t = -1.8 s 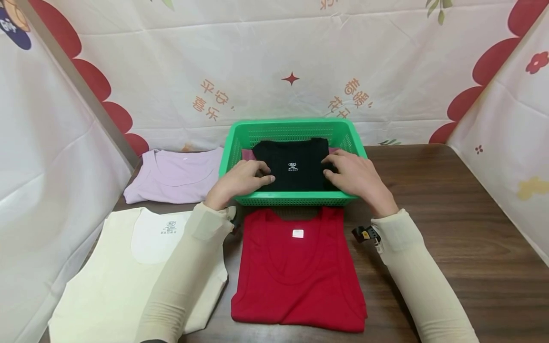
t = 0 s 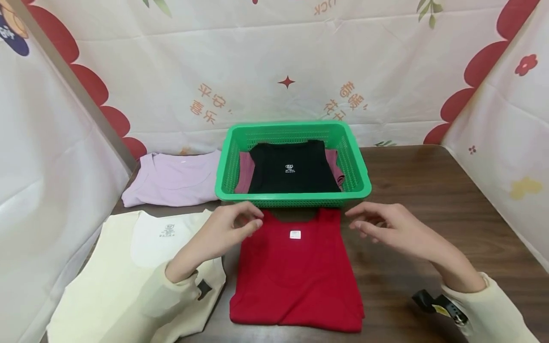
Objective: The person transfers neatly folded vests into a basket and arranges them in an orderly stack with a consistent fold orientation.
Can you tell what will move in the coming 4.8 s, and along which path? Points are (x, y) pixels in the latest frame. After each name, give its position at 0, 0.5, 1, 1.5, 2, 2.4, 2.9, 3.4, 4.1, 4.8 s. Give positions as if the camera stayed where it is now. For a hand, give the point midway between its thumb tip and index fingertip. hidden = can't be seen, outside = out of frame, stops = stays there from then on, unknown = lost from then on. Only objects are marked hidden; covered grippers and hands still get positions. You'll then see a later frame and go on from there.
folded red vest: (296, 272) (296, 272) (296, 271) (296, 271) (296, 269) (295, 267) (297, 265) (299, 262) (305, 265) (311, 260)
left hand: (271, 223) (262, 237) (272, 239) (271, 237) (274, 244) (280, 247) (272, 245) (271, 241) stops
right hand: (358, 224) (343, 237) (337, 240) (334, 245) (332, 243) (328, 247) (332, 245) (336, 242) (347, 241) (355, 237)

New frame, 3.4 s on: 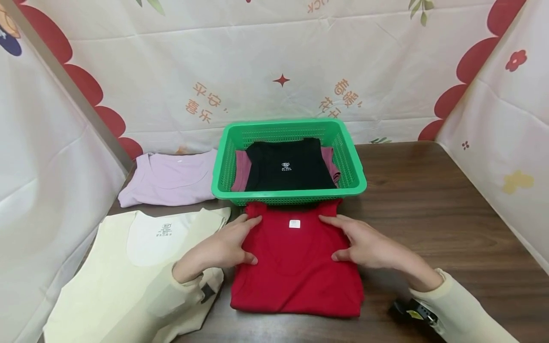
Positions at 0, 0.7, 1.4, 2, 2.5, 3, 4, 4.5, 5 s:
folded red vest: (296, 259) (301, 261) (307, 256) (305, 246) (303, 233) (302, 215) (298, 181) (299, 168) (295, 161)
left hand: (268, 239) (269, 239) (270, 235) (270, 226) (266, 212) (266, 200) (263, 166) (264, 153) (265, 148)
right hand: (332, 238) (342, 236) (350, 232) (348, 224) (349, 213) (349, 196) (345, 163) (344, 150) (340, 145)

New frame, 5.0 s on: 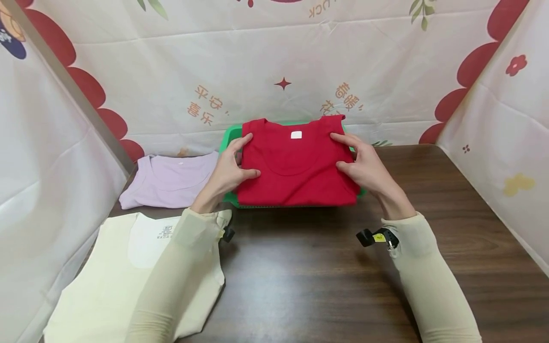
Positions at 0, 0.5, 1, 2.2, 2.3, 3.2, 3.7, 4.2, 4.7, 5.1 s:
left hand: (267, 151) (265, 149) (265, 149) (267, 154) (267, 155) (269, 162) (268, 164) (270, 166) stops
right hand: (341, 148) (338, 144) (335, 145) (332, 153) (331, 153) (325, 159) stops

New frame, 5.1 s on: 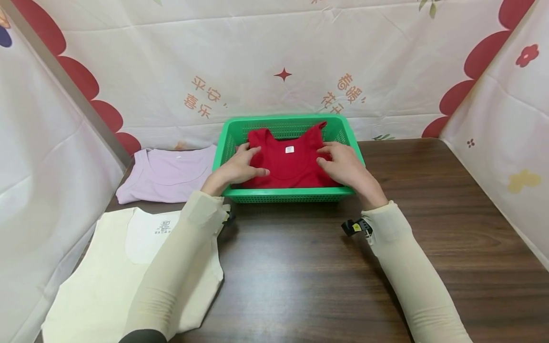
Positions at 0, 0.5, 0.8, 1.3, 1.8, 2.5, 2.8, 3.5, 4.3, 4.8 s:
left hand: (273, 159) (273, 160) (274, 157) (277, 164) (268, 144) (233, 150) (206, 167) (144, 219) (120, 240) (120, 240)
right hand: (326, 156) (322, 162) (321, 165) (320, 167) (321, 161) (286, 176) (258, 209) (231, 246) (213, 256) (205, 253)

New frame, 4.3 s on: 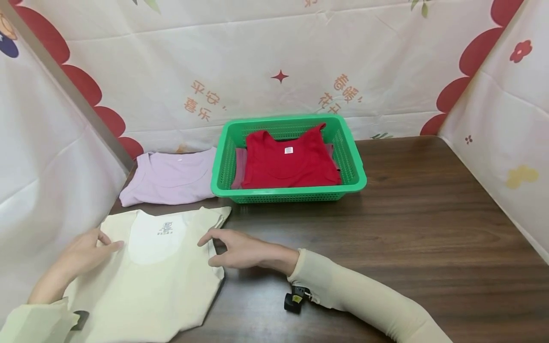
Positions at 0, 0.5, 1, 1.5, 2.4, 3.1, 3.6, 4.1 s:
folded cream vest: (142, 273) (139, 274) (139, 272) (139, 264) (138, 247) (141, 239) (158, 222) (213, 200)
left hand: (123, 241) (124, 241) (126, 245) (130, 240) (118, 221) (119, 210) (142, 195) (183, 176)
right hand: (213, 255) (206, 252) (196, 260) (197, 251) (199, 228) (202, 218) (229, 192) (272, 174)

